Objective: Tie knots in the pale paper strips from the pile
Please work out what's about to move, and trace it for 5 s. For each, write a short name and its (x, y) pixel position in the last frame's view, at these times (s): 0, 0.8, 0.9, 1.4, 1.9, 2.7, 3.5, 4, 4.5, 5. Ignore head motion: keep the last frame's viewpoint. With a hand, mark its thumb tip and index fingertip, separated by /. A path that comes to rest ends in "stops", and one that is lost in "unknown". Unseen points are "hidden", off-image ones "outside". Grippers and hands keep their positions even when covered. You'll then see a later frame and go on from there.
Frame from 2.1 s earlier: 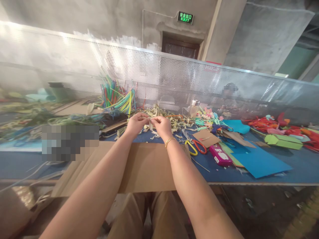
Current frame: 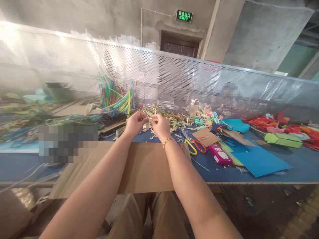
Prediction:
left hand: (150, 120)/(147, 118) (152, 122)/(149, 120) (151, 121)/(148, 119) (153, 122)/(149, 119) (150, 119)/(146, 117) (152, 120)/(149, 118) (154, 123)/(152, 122) (154, 125)/(151, 122) (153, 124)/(152, 123) (156, 126)/(152, 122)
right hand: (151, 121)/(150, 119) (152, 120)/(151, 120) (152, 121)/(150, 120) (153, 119)/(155, 116) (151, 118)/(152, 119) (153, 117)/(152, 120) (152, 118)/(153, 121) (154, 118)/(154, 120) (154, 118)/(154, 120) (157, 117)/(156, 119)

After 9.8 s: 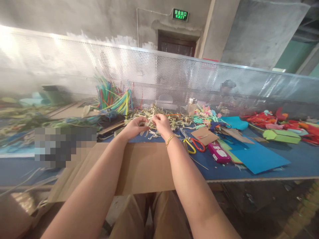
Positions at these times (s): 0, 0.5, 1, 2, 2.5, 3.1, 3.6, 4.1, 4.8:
pale paper strip: (150, 121) (150, 120) (150, 121) (146, 118) (147, 119) (149, 117) (147, 115) (149, 118) (150, 118)
left hand: (152, 129)/(148, 124) (153, 130)/(150, 126) (153, 129)/(150, 127) (149, 122)/(146, 118) (147, 121)/(144, 117) (148, 120)/(145, 122) (141, 114)/(139, 117) (148, 122)/(147, 125) (150, 124)/(148, 125)
right hand: (153, 117)/(153, 119) (152, 117)/(152, 119) (152, 118)/(152, 118) (147, 120)/(148, 122) (149, 121)/(149, 121) (146, 120)/(149, 122) (151, 117)/(152, 119) (148, 121)/(150, 119) (151, 118)/(153, 116)

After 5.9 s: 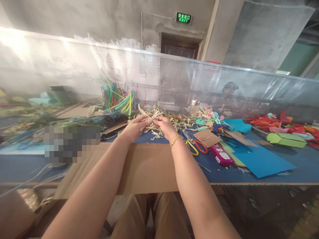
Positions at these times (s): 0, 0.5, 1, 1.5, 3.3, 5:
pale paper strip: (151, 118) (151, 120) (152, 121) (152, 122) (154, 124) (147, 122)
left hand: (152, 122)/(152, 117) (153, 124)/(151, 123) (150, 121)/(148, 123) (153, 123)/(152, 127) (157, 129)/(155, 129) (149, 121)/(147, 118)
right hand: (152, 121)/(153, 122) (153, 123)/(153, 124) (155, 122)/(156, 124) (152, 119)/(154, 122) (153, 118)/(155, 120) (143, 128)/(146, 132)

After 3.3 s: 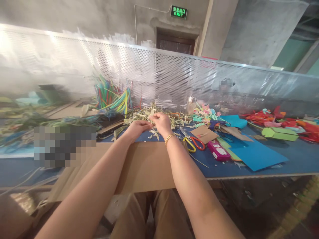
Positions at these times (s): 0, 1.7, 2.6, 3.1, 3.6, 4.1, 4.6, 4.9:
pale paper strip: (152, 122) (144, 120) (151, 118) (149, 119) stops
left hand: (154, 127)/(152, 127) (146, 120)/(144, 116) (149, 124)/(148, 121) (150, 122)/(148, 120) unknown
right hand: (150, 115)/(152, 118) (140, 127)/(144, 130) (157, 113)/(157, 114) (151, 116)/(151, 119) (150, 118)/(150, 119) (148, 118)/(148, 121) (150, 119)/(151, 121) (152, 119)/(152, 121)

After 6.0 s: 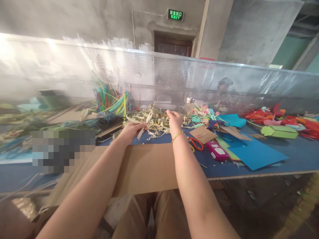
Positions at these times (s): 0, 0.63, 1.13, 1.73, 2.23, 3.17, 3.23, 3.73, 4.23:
pale paper strip: (143, 125) (146, 118) (144, 120) (146, 118) (145, 120) (145, 121) (144, 121) (144, 120) (142, 119)
left hand: (147, 125)/(146, 127) (142, 119)/(143, 116) (146, 121)/(145, 122) (141, 116)/(140, 119) (145, 122)/(144, 122) (148, 125)/(144, 122) (148, 125)/(144, 123) (148, 124)/(145, 122) (146, 122)/(143, 119)
right hand: (166, 110)/(165, 112) (151, 118)/(150, 121) (147, 121)/(148, 124) (151, 120)/(149, 122) (148, 121)/(148, 123) (147, 119)/(147, 121) (147, 119)/(147, 122) (148, 122)/(147, 123) (144, 123)/(144, 123)

